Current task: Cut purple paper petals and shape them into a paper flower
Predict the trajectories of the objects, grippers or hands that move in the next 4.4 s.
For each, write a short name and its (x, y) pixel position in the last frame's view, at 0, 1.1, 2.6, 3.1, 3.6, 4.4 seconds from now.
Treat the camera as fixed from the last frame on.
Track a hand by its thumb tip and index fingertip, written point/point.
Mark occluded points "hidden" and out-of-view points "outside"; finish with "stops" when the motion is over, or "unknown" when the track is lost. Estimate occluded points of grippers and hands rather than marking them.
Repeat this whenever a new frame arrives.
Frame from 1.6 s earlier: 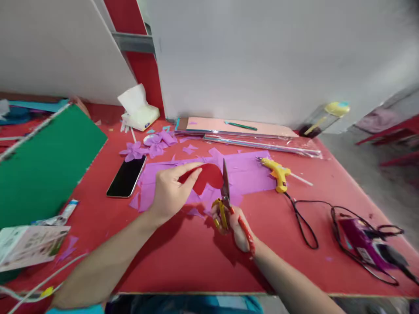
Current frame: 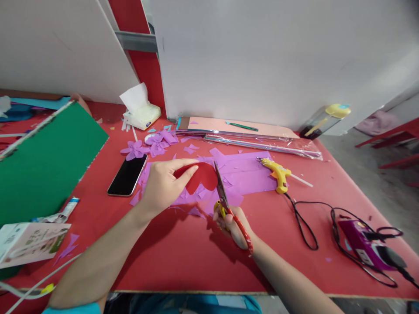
red petal template: (202, 176) (194, 177) (208, 184) (205, 185) (203, 186) (195, 186)
left hand: (195, 167)/(198, 161) (190, 166)/(192, 163) (202, 174)/(204, 171) (201, 174)/(203, 171) (199, 174)/(201, 174) (191, 175)/(192, 157)
right hand: (226, 216)/(216, 224) (235, 213)/(214, 224) unknown

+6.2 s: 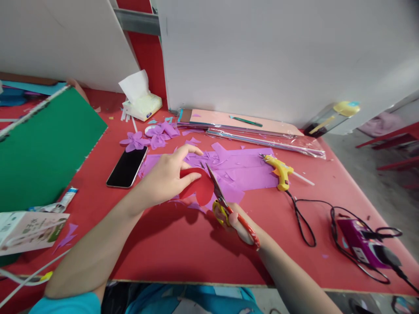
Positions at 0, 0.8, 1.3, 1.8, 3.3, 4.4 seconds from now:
scissors with red and yellow handles: (222, 201) (220, 202) (220, 203) (220, 203) hidden (225, 193)
red petal template: (199, 187) (197, 187) (196, 188) (194, 192) (198, 198) (194, 188)
left hand: (197, 174)/(201, 158) (196, 174)/(200, 159) (196, 175)/(198, 160) (197, 178)/(200, 159) (200, 184)/(207, 160) (196, 179)/(187, 183)

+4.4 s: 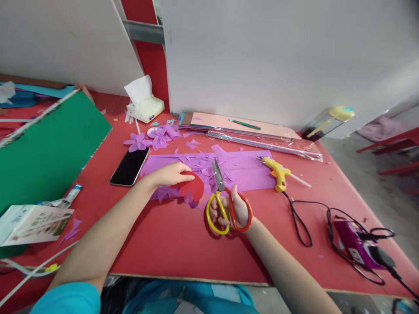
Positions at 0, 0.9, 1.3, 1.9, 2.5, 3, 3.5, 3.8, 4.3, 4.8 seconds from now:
scissors with red and yellow handles: (222, 190) (232, 185) (244, 177) (239, 173) (245, 162) stops
red petal template: (193, 188) (193, 191) (170, 167) (186, 164) (196, 147) stops
purple paper petal cutout: hidden hidden hidden hidden hidden hidden (192, 193) (194, 208) (198, 206) (198, 206)
purple paper petal cutout: hidden hidden hidden hidden hidden hidden hidden (214, 184) (205, 183) (207, 171)
purple paper sheet: (183, 162) (183, 162) (183, 162) (183, 162) (176, 179) (178, 167) (179, 157) stops
pile of purple paper offcuts: (207, 171) (207, 171) (207, 171) (207, 171) (205, 184) (214, 171) (221, 155) stops
left hand: (196, 179)/(187, 183) (188, 179)/(186, 185) (163, 160)/(164, 162) (178, 181)/(181, 171) (168, 172)/(177, 167) unknown
right hand: (234, 183)/(217, 208) (254, 179)/(225, 203) (237, 181)/(239, 183) (238, 182)/(245, 174) (220, 195)/(219, 180) (208, 198)/(200, 188) (208, 177)/(202, 170) (216, 182)/(207, 178) (216, 181)/(212, 177) (214, 174)/(213, 173)

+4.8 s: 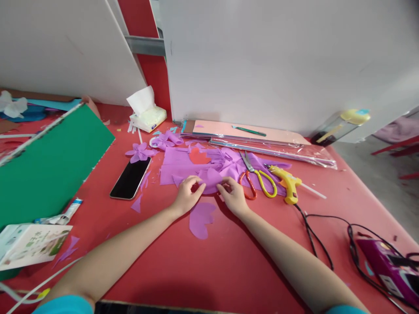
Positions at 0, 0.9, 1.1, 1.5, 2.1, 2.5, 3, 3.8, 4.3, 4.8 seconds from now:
purple paper petal cutout: (201, 220) (201, 220) (200, 216) (199, 208) (198, 197) (198, 195) (192, 199) (194, 202) (200, 207) (201, 207)
purple paper petal cutout: (210, 181) (218, 186) (219, 188) (219, 190) (219, 193) (223, 195) (212, 194) (211, 216) (215, 215) (215, 216)
left hand: (203, 183)/(203, 185) (202, 193)/(204, 192) (212, 217)/(213, 211) (204, 209)/(212, 210) (193, 194)/(197, 188) (199, 210)/(205, 204) (201, 212)/(204, 208) (205, 221)/(210, 210) (201, 200)/(204, 200) (205, 206)/(207, 205)
right hand: (218, 185)/(217, 183) (224, 181)/(226, 187) (225, 182)/(227, 188) (225, 182)/(226, 187) (222, 184)/(223, 185) (224, 186)/(221, 186) (212, 206)/(212, 210) (216, 212)/(207, 207) (216, 200)/(213, 198) (215, 202)/(212, 204)

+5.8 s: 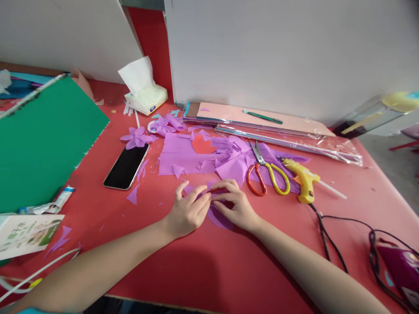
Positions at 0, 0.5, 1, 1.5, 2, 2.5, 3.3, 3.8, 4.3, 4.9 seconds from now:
purple paper petal cutout: (193, 194) (193, 195) (197, 207) (194, 206) (196, 206) (198, 207) (201, 210) (201, 210) (201, 207) (197, 210)
left hand: (206, 202)/(212, 202) (206, 204)/(209, 203) (201, 190)/(203, 193) (183, 180)/(188, 180) (188, 185)/(196, 183) (206, 197)/(208, 199) (207, 196)/(210, 198) (207, 195)/(210, 198) (208, 196)/(210, 197) (199, 190)/(199, 192)
right hand: (215, 201)/(209, 202) (215, 204)/(207, 202) (218, 202)/(216, 200) (221, 197)/(218, 200) (220, 198)/(219, 202) (220, 199)/(216, 200) (223, 193)/(221, 195) (222, 193)/(223, 197) (220, 197)/(215, 195) (225, 191)/(218, 189)

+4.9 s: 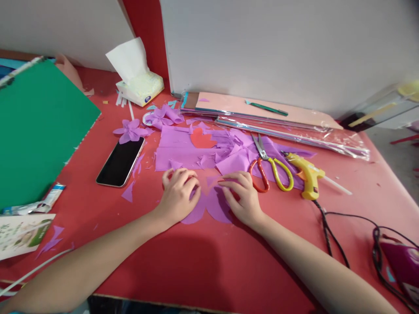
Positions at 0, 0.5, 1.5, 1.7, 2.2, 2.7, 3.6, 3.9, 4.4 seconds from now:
left hand: (198, 186)/(198, 189) (184, 192)/(187, 188) (177, 181)/(181, 182) (177, 181)/(181, 182) (180, 185)/(184, 185) (190, 207)/(196, 200) (190, 200)/(197, 198) (202, 189)/(202, 190) (207, 190)/(205, 192)
right hand: (225, 188)/(217, 186) (233, 194)/(227, 189) (226, 211)/(223, 212) (229, 200)/(230, 193) (226, 199)/(227, 184) (218, 213)/(211, 205) (222, 206)/(215, 199) (221, 188)/(219, 189) (214, 191)/(211, 190)

